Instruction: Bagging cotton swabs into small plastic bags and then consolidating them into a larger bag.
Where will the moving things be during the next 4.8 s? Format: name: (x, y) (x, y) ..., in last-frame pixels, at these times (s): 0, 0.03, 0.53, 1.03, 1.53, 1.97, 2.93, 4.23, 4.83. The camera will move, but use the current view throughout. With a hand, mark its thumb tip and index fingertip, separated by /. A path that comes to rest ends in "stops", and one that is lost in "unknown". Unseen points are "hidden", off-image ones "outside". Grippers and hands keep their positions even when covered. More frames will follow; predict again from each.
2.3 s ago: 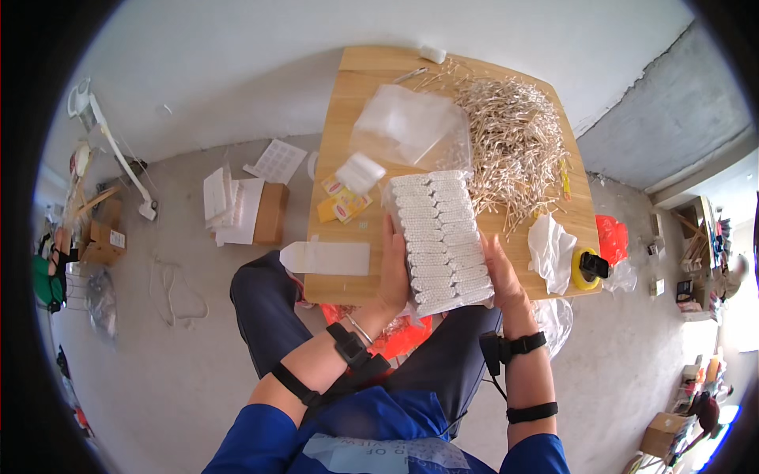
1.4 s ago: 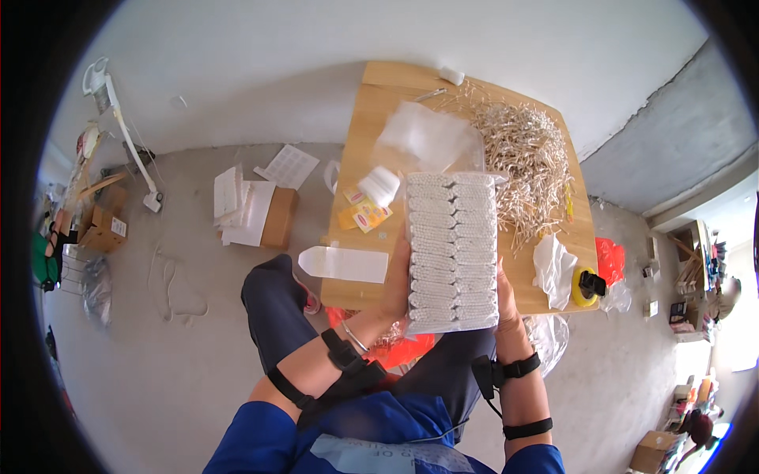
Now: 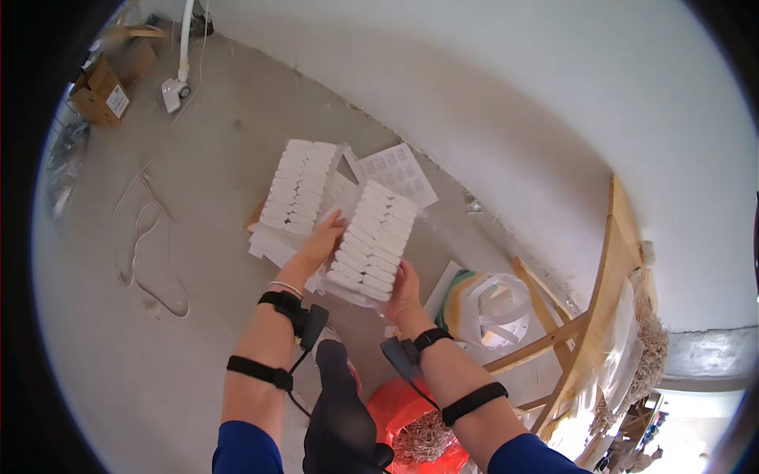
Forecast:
filled pack of cotton swab packets: (372, 242) (375, 239) (342, 244) (357, 250) stops
empty clear zip bag: (616, 346) (616, 346) (616, 346) (616, 346) (617, 337) (655, 387) outside outside outside
left hand: (344, 226)/(351, 218) (343, 226)/(348, 215) (321, 258)/(323, 237) (494, 324)/(496, 296) (565, 469)/(567, 452) outside/(563, 455) outside outside outside
right hand: (398, 255)/(374, 248) (397, 254)/(374, 248) (378, 250)/(355, 253) (590, 332)/(596, 293) (610, 371)/(608, 372) (670, 426)/(669, 426) outside outside outside

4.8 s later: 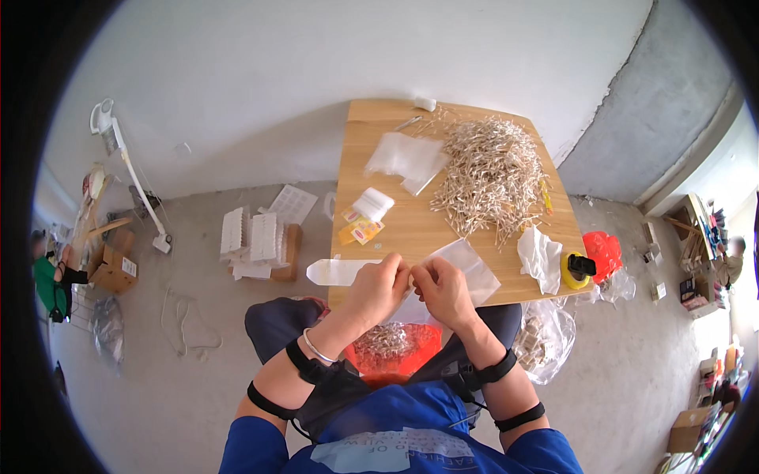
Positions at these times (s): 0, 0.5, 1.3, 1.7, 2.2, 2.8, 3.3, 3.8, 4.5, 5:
empty clear zip bag: (451, 278) (439, 256) (459, 280) (470, 258) (467, 269) (460, 270) (456, 271) (444, 266) (440, 262) (439, 258)
left hand: (408, 271)/(400, 271) (410, 258)/(400, 254) (430, 265)/(430, 261) (453, 312)/(456, 308) (433, 246)/(427, 252) (407, 243)/(406, 252) (417, 232)/(421, 239) (393, 228)/(387, 232) (399, 232)/(398, 239) (393, 221)/(391, 232)
right hand: (417, 267)/(419, 277) (430, 263)/(445, 270) (431, 282)/(428, 277) (441, 251)/(464, 241) (428, 253)/(468, 197) (439, 241)/(470, 192) (437, 241)/(453, 198) (438, 241)/(449, 193) (434, 242)/(450, 194) (433, 244)/(440, 198)

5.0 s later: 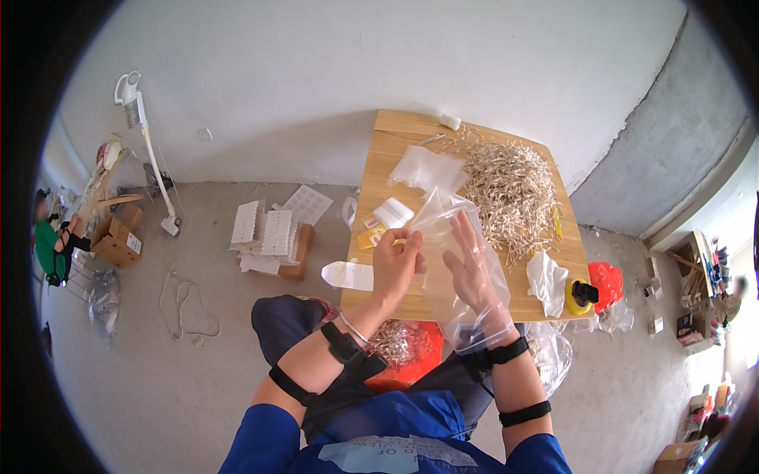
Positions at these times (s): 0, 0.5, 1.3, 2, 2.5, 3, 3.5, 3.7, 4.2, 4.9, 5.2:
empty clear zip bag: (459, 270) (452, 274) (479, 282) (447, 301) (449, 304) (459, 299) (453, 300) stops
left hand: (417, 231)/(413, 241) (405, 232)/(401, 241) (423, 292)/(419, 282) (405, 268)/(401, 271) (421, 265)/(416, 265) (414, 258)/(400, 254) (410, 275)/(405, 281) stops
right hand: (452, 257)/(463, 214) (451, 264)/(454, 229) (454, 253)/(436, 269) (420, 310)/(418, 308) (424, 308)/(423, 307) (436, 302)/(424, 297) (431, 296)/(416, 287) (433, 293)/(419, 285) (418, 287)/(420, 281) (423, 296)/(416, 281) (423, 309)/(419, 286)

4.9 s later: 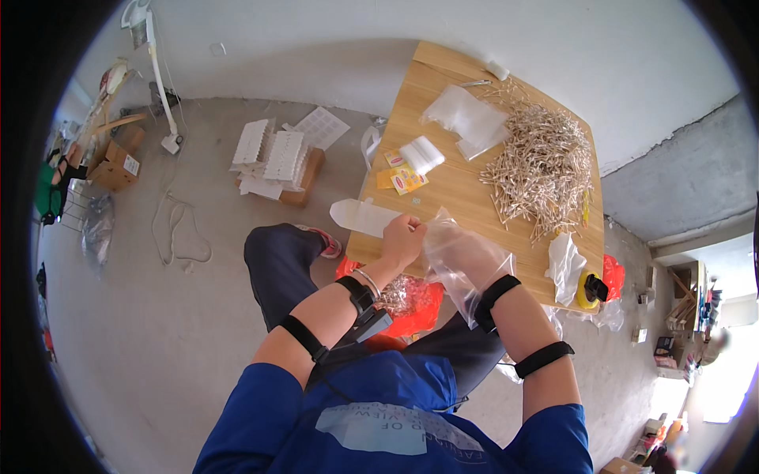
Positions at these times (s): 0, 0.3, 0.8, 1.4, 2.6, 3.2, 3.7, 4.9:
empty clear zip bag: (466, 263) (460, 262) (448, 247) (447, 218) (454, 207) (458, 222) (417, 218) (400, 222)
left hand: (425, 226)/(419, 228) (418, 227)/(412, 228) (407, 218)/(400, 219) (427, 259)/(424, 244) (413, 194)/(402, 192) (428, 200)/(429, 192) (416, 193)/(417, 184) (426, 206)/(420, 201)
right hand: (437, 254)/(432, 235) (433, 267)/(432, 240) (460, 263)/(446, 241) (449, 265)/(454, 198) (465, 264)/(462, 237) (493, 227)/(499, 213) (453, 215)/(454, 212) (542, 305)/(558, 306)

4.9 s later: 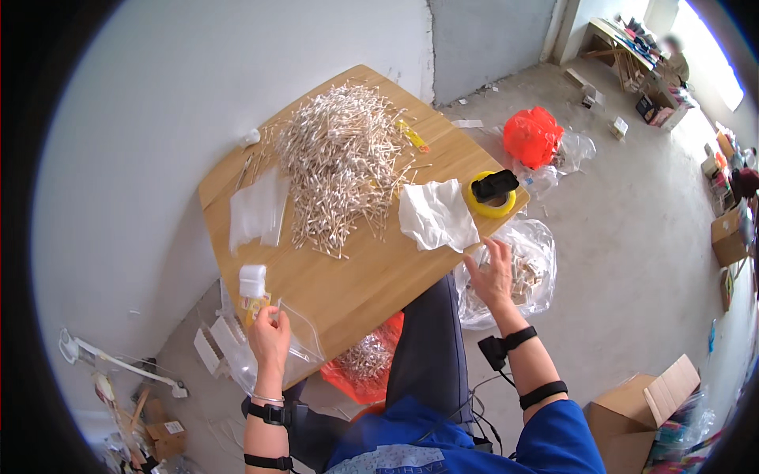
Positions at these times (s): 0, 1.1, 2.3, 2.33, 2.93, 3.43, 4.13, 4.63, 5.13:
white tissue: (436, 214) (445, 200) (457, 196) (457, 194) (444, 191) (450, 198) (454, 196) (457, 197) (449, 198)
yellow tape roll with black dispenser: (492, 192) (492, 192) (500, 180) (500, 179) (490, 176) (506, 183) (503, 173) (489, 155) (436, 129)
left hand: (282, 314)/(277, 313) (289, 314)/(277, 308) (457, 254)/(459, 224) (458, 252)/(460, 222) (443, 245)/(444, 216) (445, 257)/(448, 228) (459, 253)/(459, 225) (456, 257)/(458, 228) (456, 262)/(459, 229)
right hand: (468, 259)/(486, 241) (451, 208)/(460, 198) (491, 213)/(497, 193) (491, 211)/(497, 191) (491, 205)/(495, 185) (508, 210)/(514, 192) (507, 190)/(514, 165) (488, 173)/(497, 152) (447, 148)/(446, 126)

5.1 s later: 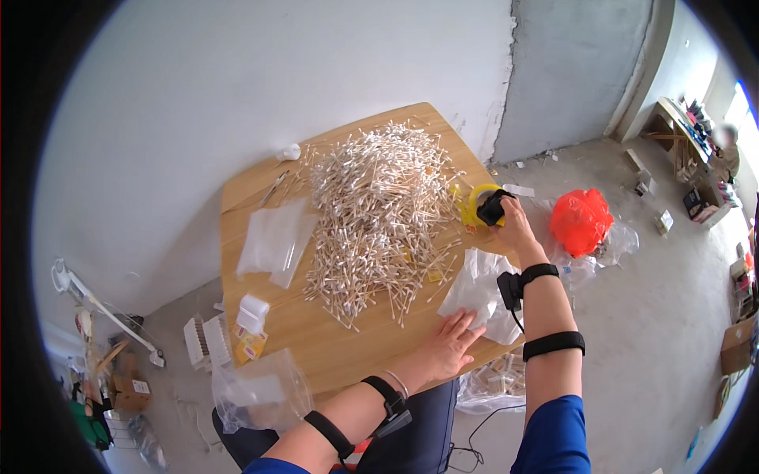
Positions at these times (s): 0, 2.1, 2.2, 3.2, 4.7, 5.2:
large clear bag of swab packets: (495, 379) (532, 371) (531, 371) (509, 370) (522, 373) (520, 371)
left hand: (470, 358)/(484, 326) (459, 359)/(474, 313) (459, 359)/(474, 313) (462, 360)/(478, 323) (462, 412)/(493, 378) (467, 395)/(466, 396)
right hand: (494, 228)/(499, 202) (439, 380)/(440, 377) (439, 379)/(440, 376) (527, 409)/(529, 406) (561, 412)/(554, 416) (551, 400)/(554, 398)

